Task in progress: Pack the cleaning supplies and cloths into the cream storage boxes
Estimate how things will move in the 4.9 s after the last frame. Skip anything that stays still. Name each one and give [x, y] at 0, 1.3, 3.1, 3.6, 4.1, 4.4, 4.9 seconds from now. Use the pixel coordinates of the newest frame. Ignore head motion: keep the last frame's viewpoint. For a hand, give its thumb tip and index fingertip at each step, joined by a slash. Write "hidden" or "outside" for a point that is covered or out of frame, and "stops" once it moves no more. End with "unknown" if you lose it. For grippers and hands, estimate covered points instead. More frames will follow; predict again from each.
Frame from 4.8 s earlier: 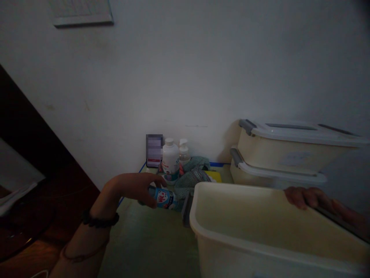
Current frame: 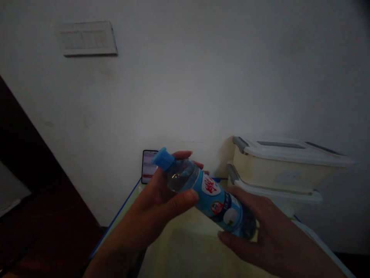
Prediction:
blue detergent bottle: [211, 198] [239, 239] [233, 250] [238, 248] [231, 244] [228, 234] [222, 229]
left hand: [194, 194]/[189, 157] [214, 257]/[202, 208] [197, 200]/[184, 231] [203, 236]/[204, 210] [191, 213]/[211, 181] [203, 221]/[217, 189] [201, 198]/[187, 207]
right hand: [222, 228]/[216, 195] [259, 265]/[234, 217] [230, 269]/[218, 234] outside/[219, 239] [230, 270]/[213, 232] [233, 261]/[214, 233] [228, 244]/[212, 223]

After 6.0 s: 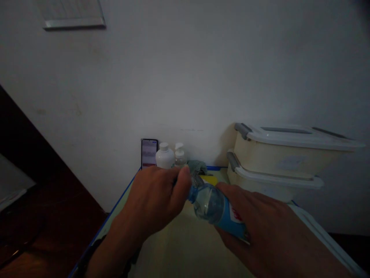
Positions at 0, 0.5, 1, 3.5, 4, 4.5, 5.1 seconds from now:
blue detergent bottle: [224, 212] [226, 218] [228, 222] [233, 241] [238, 235] [209, 232] [209, 236]
left hand: [193, 172]/[177, 198] [205, 194]/[197, 181] [197, 188]/[199, 183] [214, 196]/[211, 205] [202, 178]/[200, 189] [183, 235]/[189, 221] [182, 234]/[179, 233]
right hand: [226, 223]/[211, 198] [229, 237]/[214, 214] [230, 236]/[214, 215] [225, 267]/[210, 221] [235, 269]/[208, 222] [229, 247]/[215, 229] [227, 246]/[219, 229]

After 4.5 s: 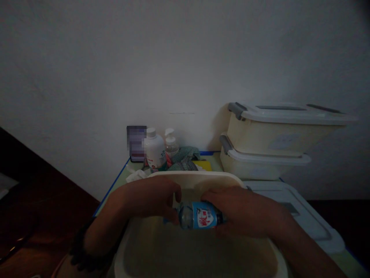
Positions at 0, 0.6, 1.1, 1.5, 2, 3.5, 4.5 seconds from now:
large cream storage box: [199, 241] [199, 241] [199, 241] [199, 241] [201, 232] [198, 230] [203, 235]
blue detergent bottle: [201, 215] [201, 219] [198, 199] [196, 231] stops
left hand: [174, 222]/[180, 207] [174, 221]/[171, 219] unknown
right hand: [221, 227]/[207, 211] [218, 226]/[211, 212] [213, 207]/[217, 213] [211, 204]/[216, 208] [217, 189]/[213, 186] [211, 200]/[212, 203] [206, 196]/[213, 198]

